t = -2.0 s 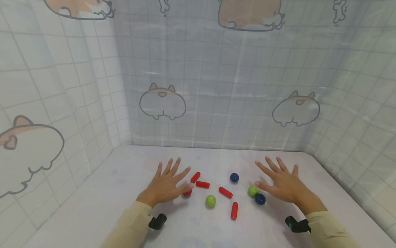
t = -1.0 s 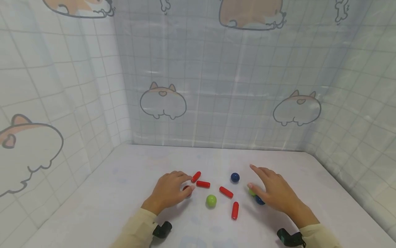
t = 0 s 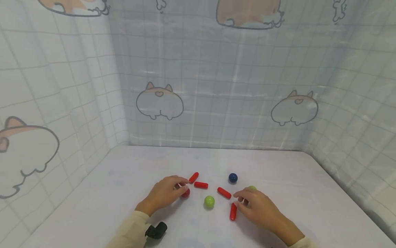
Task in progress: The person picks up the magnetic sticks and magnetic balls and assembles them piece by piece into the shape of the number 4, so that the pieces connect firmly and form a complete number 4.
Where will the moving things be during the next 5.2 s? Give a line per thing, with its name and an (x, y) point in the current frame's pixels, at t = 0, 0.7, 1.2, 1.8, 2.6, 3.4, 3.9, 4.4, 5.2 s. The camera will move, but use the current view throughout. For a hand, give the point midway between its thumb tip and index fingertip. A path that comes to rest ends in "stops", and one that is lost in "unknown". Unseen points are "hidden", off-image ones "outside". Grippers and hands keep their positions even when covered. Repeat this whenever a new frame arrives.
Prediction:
red magnetic ball: (186, 194) (186, 193) (191, 190) (195, 187) (202, 186) (207, 187) stops
red magnetic stick: (233, 211) (232, 210) (230, 209) (226, 205) (218, 200) (215, 203) (215, 203) (215, 202) (212, 201)
left hand: (182, 188) (183, 196) (187, 193) (192, 189) (198, 186) (204, 186) stops
right hand: (230, 203) (225, 214) (222, 212) (217, 204) (210, 196) (208, 199) stops

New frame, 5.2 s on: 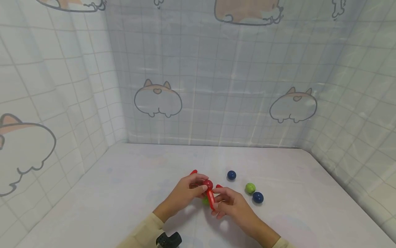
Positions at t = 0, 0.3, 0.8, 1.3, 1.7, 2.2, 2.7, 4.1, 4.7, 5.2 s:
red magnetic ball: (208, 185) (208, 185) (209, 183) (208, 183) (203, 179) (200, 178) (199, 178) (202, 185) stops
red magnetic stick: (211, 199) (210, 199) (211, 199) (209, 198) (203, 193) (200, 191) (200, 191) (201, 196) stops
green magnetic ball: (205, 200) (205, 200) (205, 200) (205, 200) (205, 200) (207, 199) (208, 200) (214, 200) stops
left hand: (203, 185) (203, 185) (206, 185) (206, 185) (199, 181) (196, 181) (195, 181) (197, 188) stops
right hand: (208, 198) (207, 199) (207, 198) (206, 198) (209, 198) (202, 200) (201, 203) (205, 202) stops

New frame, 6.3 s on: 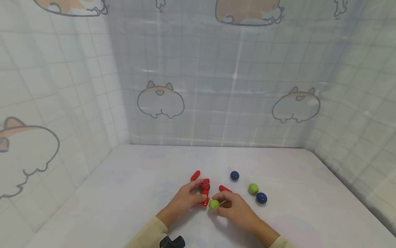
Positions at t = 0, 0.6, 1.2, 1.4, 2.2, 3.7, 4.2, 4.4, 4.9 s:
green magnetic ball: (214, 205) (212, 207) (209, 210) (208, 210) (207, 209) (207, 208) (210, 206) stops
left hand: (201, 190) (202, 191) (202, 190) (203, 190) (204, 191) (199, 190) (204, 202) stops

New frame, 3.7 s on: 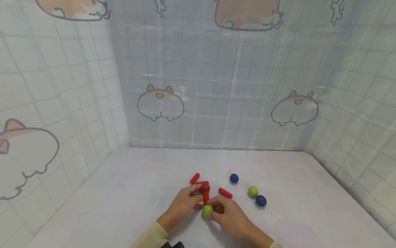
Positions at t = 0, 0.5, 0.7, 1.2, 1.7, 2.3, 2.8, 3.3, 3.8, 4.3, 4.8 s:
left hand: (199, 193) (204, 205) (204, 205) (205, 207) (205, 208) (205, 208) (205, 208) (202, 206) (204, 203) (204, 203) (204, 199)

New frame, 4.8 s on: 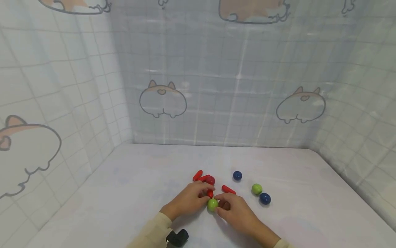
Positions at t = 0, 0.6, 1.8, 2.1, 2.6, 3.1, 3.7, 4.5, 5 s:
left hand: (207, 197) (207, 195) (211, 204) (209, 206) stops
right hand: (208, 207) (208, 207) (211, 205) (216, 199) (225, 188) (221, 192) (222, 194) (223, 196) (220, 198)

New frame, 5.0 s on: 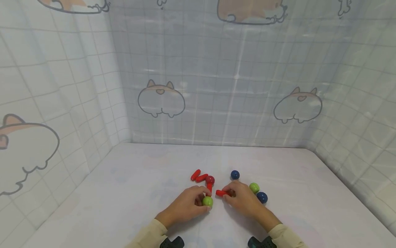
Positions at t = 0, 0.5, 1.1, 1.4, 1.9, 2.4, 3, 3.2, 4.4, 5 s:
red magnetic stick: (223, 194) (223, 198) (221, 202) (220, 203) (220, 204) (220, 204) (219, 204) (219, 204) (221, 202) (221, 201)
right hand: (217, 197) (217, 202) (216, 207) (215, 208) (215, 208) (212, 208) (205, 206) (205, 207) (210, 206) (212, 206)

